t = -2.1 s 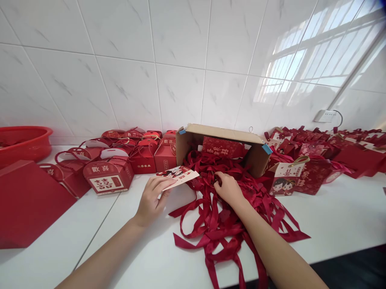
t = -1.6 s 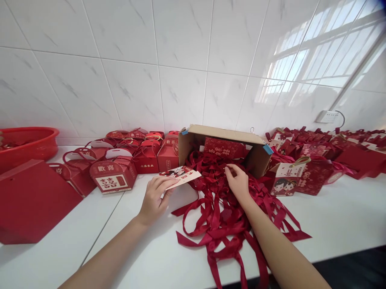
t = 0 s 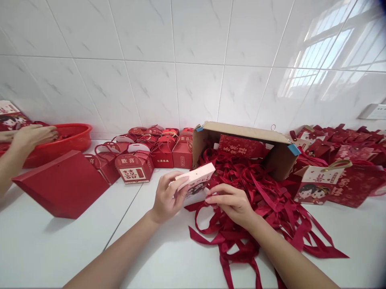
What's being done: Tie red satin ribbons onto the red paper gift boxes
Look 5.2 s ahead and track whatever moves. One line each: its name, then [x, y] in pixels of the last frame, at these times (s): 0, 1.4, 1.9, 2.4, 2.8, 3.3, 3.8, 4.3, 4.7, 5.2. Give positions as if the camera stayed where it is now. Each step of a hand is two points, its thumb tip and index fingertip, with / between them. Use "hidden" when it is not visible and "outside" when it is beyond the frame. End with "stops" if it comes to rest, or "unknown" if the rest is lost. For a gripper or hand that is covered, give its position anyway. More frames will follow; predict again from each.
red gift box with cream flap: [197, 180] [187, 174] [190, 182] [202, 193] [208, 189] [203, 193] [196, 185] [193, 188] [192, 188] [200, 195]
red satin ribbon: [209, 197] [203, 212] [195, 209] [205, 204] [205, 206] [207, 208] [211, 193] [212, 191] [216, 186] [231, 187]
left hand: [185, 185]/[188, 178] [197, 205]/[201, 207] [181, 176]/[174, 160] [193, 190]/[198, 188] [198, 202]/[205, 200] [205, 208]/[203, 204] [196, 195]/[196, 193] [190, 191]/[186, 186] [189, 188]/[185, 188] [202, 208]/[200, 207]
right hand: [217, 199]/[205, 203] [204, 214]/[200, 215] [202, 211]/[197, 209] [213, 194]/[206, 199] [217, 196]/[209, 205] [208, 200]/[225, 175] [216, 190]/[222, 189] [213, 194]/[215, 196] [225, 188]/[223, 187] [236, 187]/[240, 187]

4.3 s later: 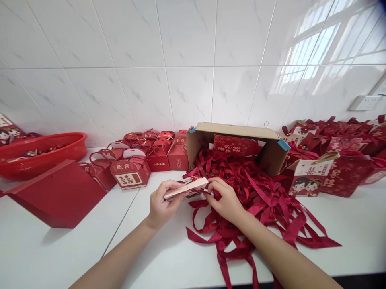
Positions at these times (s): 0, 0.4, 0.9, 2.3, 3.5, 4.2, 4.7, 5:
red gift box with cream flap: [188, 189] [186, 188] [194, 195] [188, 201] [192, 200] stops
red satin ribbon: [207, 190] [209, 185] [223, 185] [209, 217] [214, 215] [213, 218] stops
left hand: [185, 191]/[180, 187] [184, 189]/[180, 189] [196, 207]/[194, 206] [200, 221]/[196, 216] [195, 215]/[193, 213] [195, 217]/[198, 210] stops
right hand: [209, 193]/[210, 195] [217, 186]/[216, 185] [227, 184]/[231, 184] [206, 217]/[199, 221] [209, 217]/[200, 216] [209, 215]/[204, 215] stops

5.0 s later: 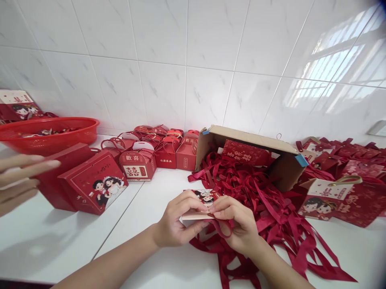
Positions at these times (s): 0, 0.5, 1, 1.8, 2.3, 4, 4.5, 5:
red gift box with cream flap: [202, 202] [202, 202] [200, 202] [203, 201] [205, 189] [377, 181] stops
red satin ribbon: [223, 227] [223, 227] [224, 227] [224, 220] [245, 188] hidden hidden hidden
left hand: [207, 222]/[208, 213] [206, 220]/[208, 215] [207, 220]/[207, 218] [208, 217]/[207, 203] [199, 191]/[196, 172] unknown
right hand: [217, 221]/[216, 222] [217, 221]/[217, 223] [216, 221]/[218, 223] [216, 214]/[227, 209] [238, 185]/[235, 190] [223, 193]/[216, 190] stops

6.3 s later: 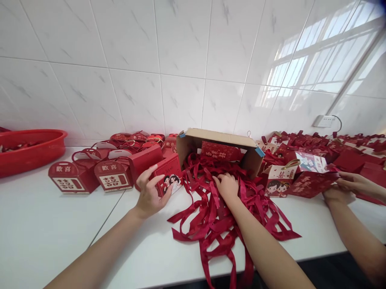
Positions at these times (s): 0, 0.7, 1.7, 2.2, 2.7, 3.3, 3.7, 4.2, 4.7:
gold satin ribbon: hidden [194, 191] [185, 192] [183, 195] [178, 209] [180, 210] [183, 211] [183, 208] [180, 203]
plain red gift box: [145, 161] [141, 170] stops
left hand: [170, 184]/[163, 176] [180, 199]/[183, 189] [184, 198]/[184, 194] [183, 194]/[181, 196] [187, 201]/[183, 202] [187, 199]/[183, 201] [190, 201]/[185, 203] [190, 199]/[186, 201] [188, 195]/[181, 197]
right hand: [215, 176]/[218, 179] [199, 194]/[197, 195] [193, 195]/[188, 194] [185, 204]/[183, 204] [190, 201]/[181, 196] [191, 199]/[184, 197] [192, 200]/[188, 201] [193, 199]/[191, 201] [187, 199]/[186, 194]

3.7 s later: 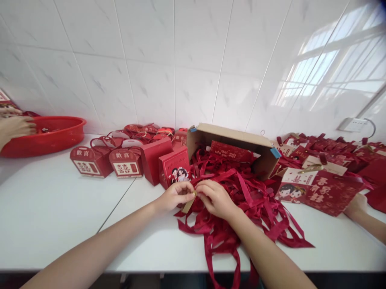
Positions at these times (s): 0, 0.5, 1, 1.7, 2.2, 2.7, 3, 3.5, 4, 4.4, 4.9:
red gift box with wedding couple picture: [175, 168] [175, 168] [175, 168] [174, 167] [183, 178] [193, 186] [197, 182] [195, 183] [192, 180] [194, 173] [194, 182]
gold satin ribbon: [189, 203] [190, 200] [187, 195] [193, 198] [199, 193] [195, 203] [191, 197] [191, 198] [193, 187] [194, 180] [176, 181]
left hand: [198, 195]/[192, 195] [198, 192]/[193, 194] [195, 188]/[188, 190] [184, 182]/[183, 172] [173, 170]/[170, 154] [182, 182]/[185, 179] [188, 191]/[192, 189] [189, 194]/[193, 192] [190, 189]/[183, 174] [185, 180]/[183, 181] [168, 171]/[163, 164]
right hand: [199, 193]/[195, 194] [200, 192]/[198, 194] [194, 192]/[193, 187] [199, 186]/[200, 185] [203, 183]/[204, 183] [198, 191]/[195, 192] [200, 191]/[196, 193] [202, 191]/[204, 190] [197, 192]/[198, 190] [209, 181]/[209, 180] [198, 193]/[198, 192]

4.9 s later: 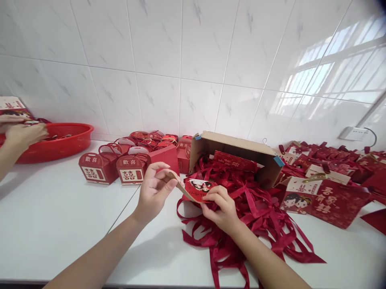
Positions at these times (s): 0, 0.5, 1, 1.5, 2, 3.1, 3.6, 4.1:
red gift box with wedding couple picture: [200, 189] [198, 190] [200, 189] [199, 190] [200, 190] [203, 186] [311, 142] [302, 153]
gold satin ribbon: [183, 189] [191, 207] [191, 204] [191, 209] [194, 210] [190, 194] outside hidden
left hand: [177, 179]/[172, 172] [194, 201]/[204, 198] [197, 201]/[202, 200] [196, 206]/[203, 203] [196, 206]/[201, 204] [191, 193]/[187, 191] [175, 175]/[161, 172] [157, 159]/[131, 147]
right hand: [205, 201]/[204, 200] [202, 207]/[200, 205] [203, 207]/[204, 204] [203, 207]/[205, 202] [204, 204]/[201, 198] [206, 196]/[206, 184] [324, 157]/[320, 158] [303, 153]/[319, 145]

